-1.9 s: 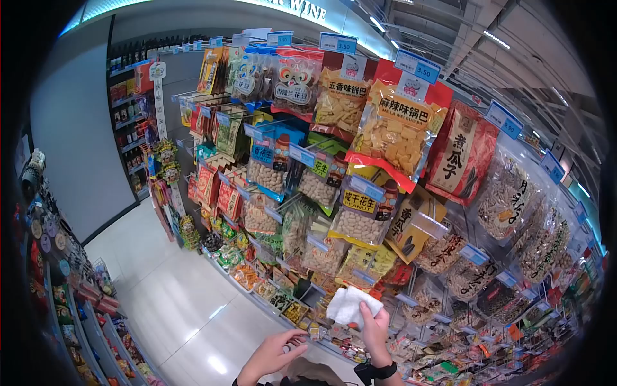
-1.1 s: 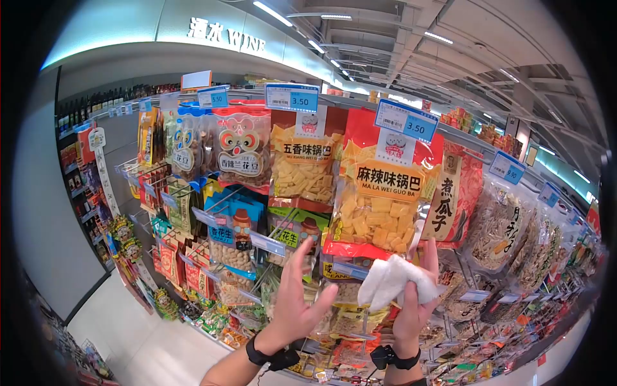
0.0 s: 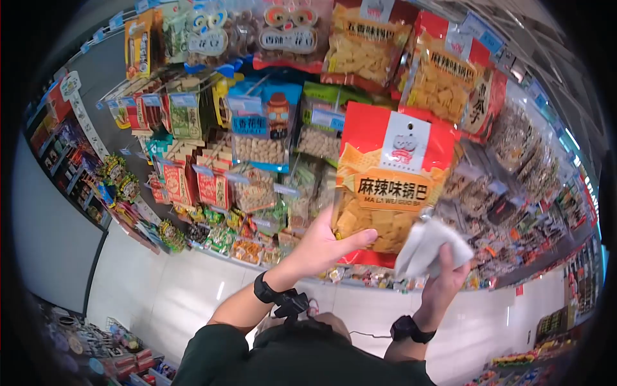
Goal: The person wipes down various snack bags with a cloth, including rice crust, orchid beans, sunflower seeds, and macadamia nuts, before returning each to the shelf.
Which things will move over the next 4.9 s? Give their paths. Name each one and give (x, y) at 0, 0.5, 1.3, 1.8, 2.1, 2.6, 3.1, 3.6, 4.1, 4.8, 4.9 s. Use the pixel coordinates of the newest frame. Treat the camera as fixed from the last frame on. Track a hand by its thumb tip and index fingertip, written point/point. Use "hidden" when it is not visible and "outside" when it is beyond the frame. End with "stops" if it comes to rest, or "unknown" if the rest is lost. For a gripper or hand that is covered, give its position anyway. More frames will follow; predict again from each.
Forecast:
white cloth: (430, 248) (333, 298) (385, 375) (435, 375) outside (419, 362) outside (424, 376) (422, 367) (375, 343) (386, 332)
red spicy rice crust bag: (390, 188) (343, 246) (392, 333) (421, 367) (391, 335) (383, 347) (402, 361) (406, 359) (401, 355) (363, 324) (363, 324)
left hand: (375, 237)/(374, 205) (310, 265)/(332, 261) (366, 360)/(371, 344) outside/(399, 372) (362, 369)/(362, 350) (344, 370)/(343, 345) outside/(389, 361) (387, 382)/(395, 365) (376, 379)/(381, 355) (336, 349)/(348, 328) (335, 347)/(345, 328)
right hand: (447, 248)/(447, 236) (334, 319)/(327, 299) outside/(382, 382) (428, 383)/(442, 372) outside (416, 369)/(417, 355) outside (416, 385)/(431, 372) (416, 370)/(431, 363) (372, 352)/(378, 338) (379, 342)/(388, 325)

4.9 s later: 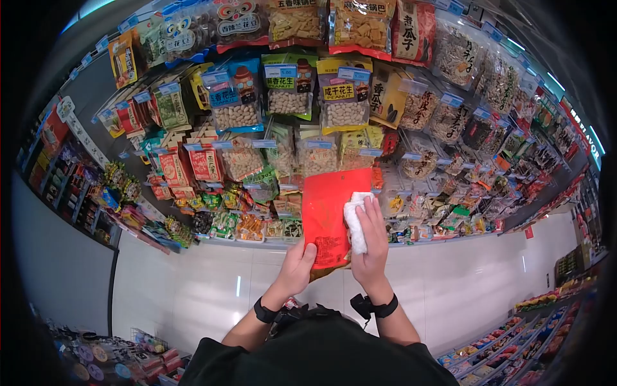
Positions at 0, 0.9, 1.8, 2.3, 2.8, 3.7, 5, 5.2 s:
white cloth: (357, 221) (254, 204) (388, 101) (393, 75) (380, 64) (373, 51) (361, 155) (366, 167)
red spicy rice crust bag: (334, 217) (223, 169) (386, 54) (384, 28) (377, 22) (373, 19) stops
brown five-spice rice crust bag: (296, 21) (296, 21) (296, 21) (296, 21) (296, 21) (296, 21) (297, 10) (292, 9)
left hand: (311, 243)/(321, 230) (205, 186)/(217, 175) (351, 13)/(360, 13) outside outside outside (279, 19)/(280, 22) (262, 11)/(267, 14)
right hand: (355, 235)/(355, 210) (265, 223)/(246, 197) (376, 83)/(385, 74) (378, 59)/(386, 48) (367, 45)/(380, 39) (365, 33)/(373, 29) (365, 152)/(367, 146) (369, 161)/(370, 156)

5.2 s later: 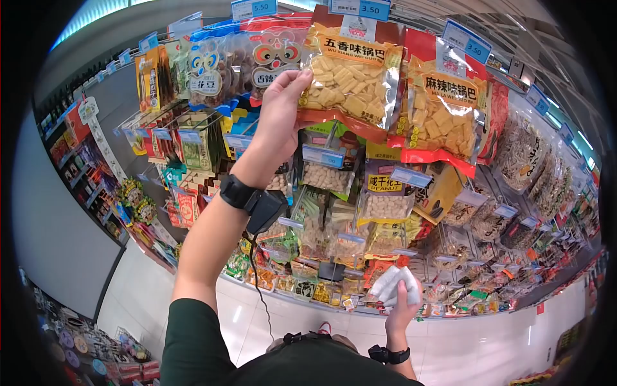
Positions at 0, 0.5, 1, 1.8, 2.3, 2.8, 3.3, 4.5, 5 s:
white cloth: (396, 287) (387, 287) (375, 286) (259, 306) (211, 337) (200, 321) (256, 298) (231, 311) (247, 294)
brown five-spice rice crust bag: (351, 73) (323, 155) (274, 278) (231, 312) (182, 299) (208, 301) (172, 294) (221, 284) (245, 293)
left hand: (309, 72)/(315, 77) (249, 150)/(285, 146) (261, 314)/(266, 291) (225, 327)/(237, 315) (173, 318)/(188, 305) (204, 328)/(217, 323) (161, 314)/(173, 300) (221, 308)/(250, 301) (241, 314)/(266, 305)
right hand: (401, 282)/(404, 273) (387, 289)/(403, 285) (372, 290)/(388, 276) (260, 312)/(252, 294) (217, 350)/(201, 341) (203, 333)/(190, 317) (252, 300)/(255, 285) (232, 321)/(219, 303) (248, 301)/(238, 280)

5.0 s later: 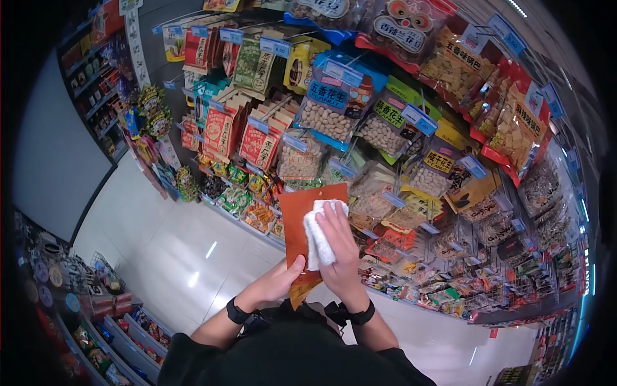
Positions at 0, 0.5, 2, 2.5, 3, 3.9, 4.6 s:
white cloth: (322, 233) (307, 257) (474, 149) (473, 128) (457, 141) (394, 174) (278, 165)
brown five-spice rice crust bag: (308, 232) (280, 201) (481, 93) (478, 77) (473, 79) (460, 79) (460, 79)
left hand: (299, 255)/(317, 248) (259, 216)/(289, 209) (509, 16)/(502, 29) (542, 43)/(532, 44) (501, 100)/(501, 65) (379, 181)/(376, 162) (273, 153)/(273, 146)
right hand: (318, 241)/(318, 216) (311, 279)/(297, 258) (484, 141)/(484, 134) (486, 121)/(482, 113) (461, 132)/(462, 119) (392, 182)/(398, 146) (287, 173)/(293, 147)

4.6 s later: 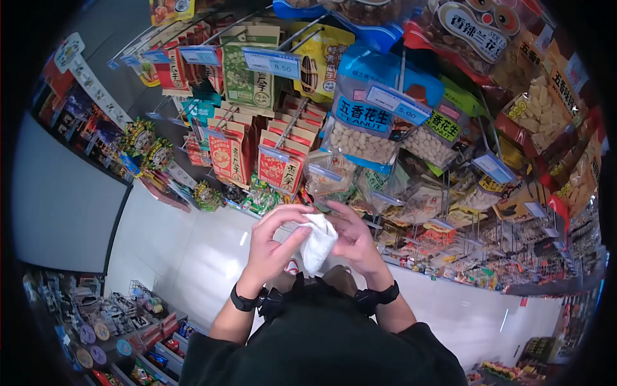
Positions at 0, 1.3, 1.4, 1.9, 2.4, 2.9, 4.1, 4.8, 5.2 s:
white cloth: (316, 241) (387, 223) (385, 228) (375, 233) (377, 233) (377, 226) (503, 153) (498, 112) (543, 126)
red-trimmed orchid bean bag: (472, 29) (472, 29) (472, 29) (472, 29) (472, 29) (472, 29) (472, 29) (486, 14) (487, 11)
left hand: (308, 230)/(305, 221) (369, 237)/(371, 229) (368, 240)/(371, 231) (365, 237)/(366, 228) (367, 236)/(371, 217) (373, 239)/(382, 227) (494, 45)/outside (510, 54)/(492, 30) (493, 20)/(490, 18)
right hand: (329, 249)/(329, 202) (402, 221)/(409, 207) (390, 226)/(390, 215) (381, 234)/(379, 226) (385, 231)/(403, 207) (370, 239)/(387, 214) (505, 159)/(522, 138) (516, 101)/(504, 81) (561, 133)/(555, 99)

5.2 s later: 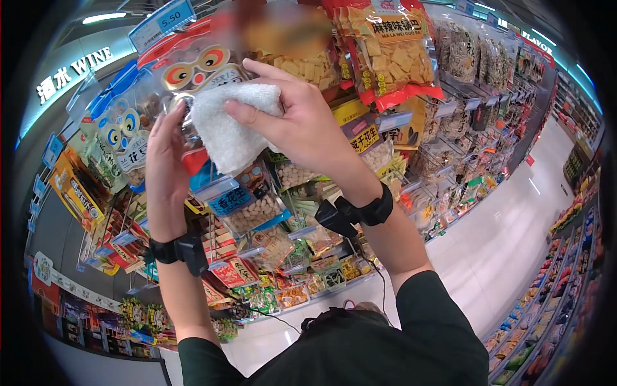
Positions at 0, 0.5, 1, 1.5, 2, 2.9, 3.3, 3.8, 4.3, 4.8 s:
white cloth: (234, 123) (230, 237) (255, 303) (308, 348) (397, 377) outside outside (350, 382) (347, 372) outside
red-trimmed orchid bean bag: (198, 82) (151, 158) (241, 259) (297, 334) outside outside outside outside (298, 382) outside
left hand: (181, 107)/(190, 96) (146, 228)/(160, 197) (221, 298)/(243, 274) (299, 371)/(294, 333) outside/(378, 382) outside outside outside outside outside
right hand: (233, 113)/(240, 85) (229, 221)/(211, 166) (265, 327)/(243, 316) (318, 364)/(298, 351) outside/(397, 371) outside outside (344, 381)/(332, 373) outside/(326, 369) outside

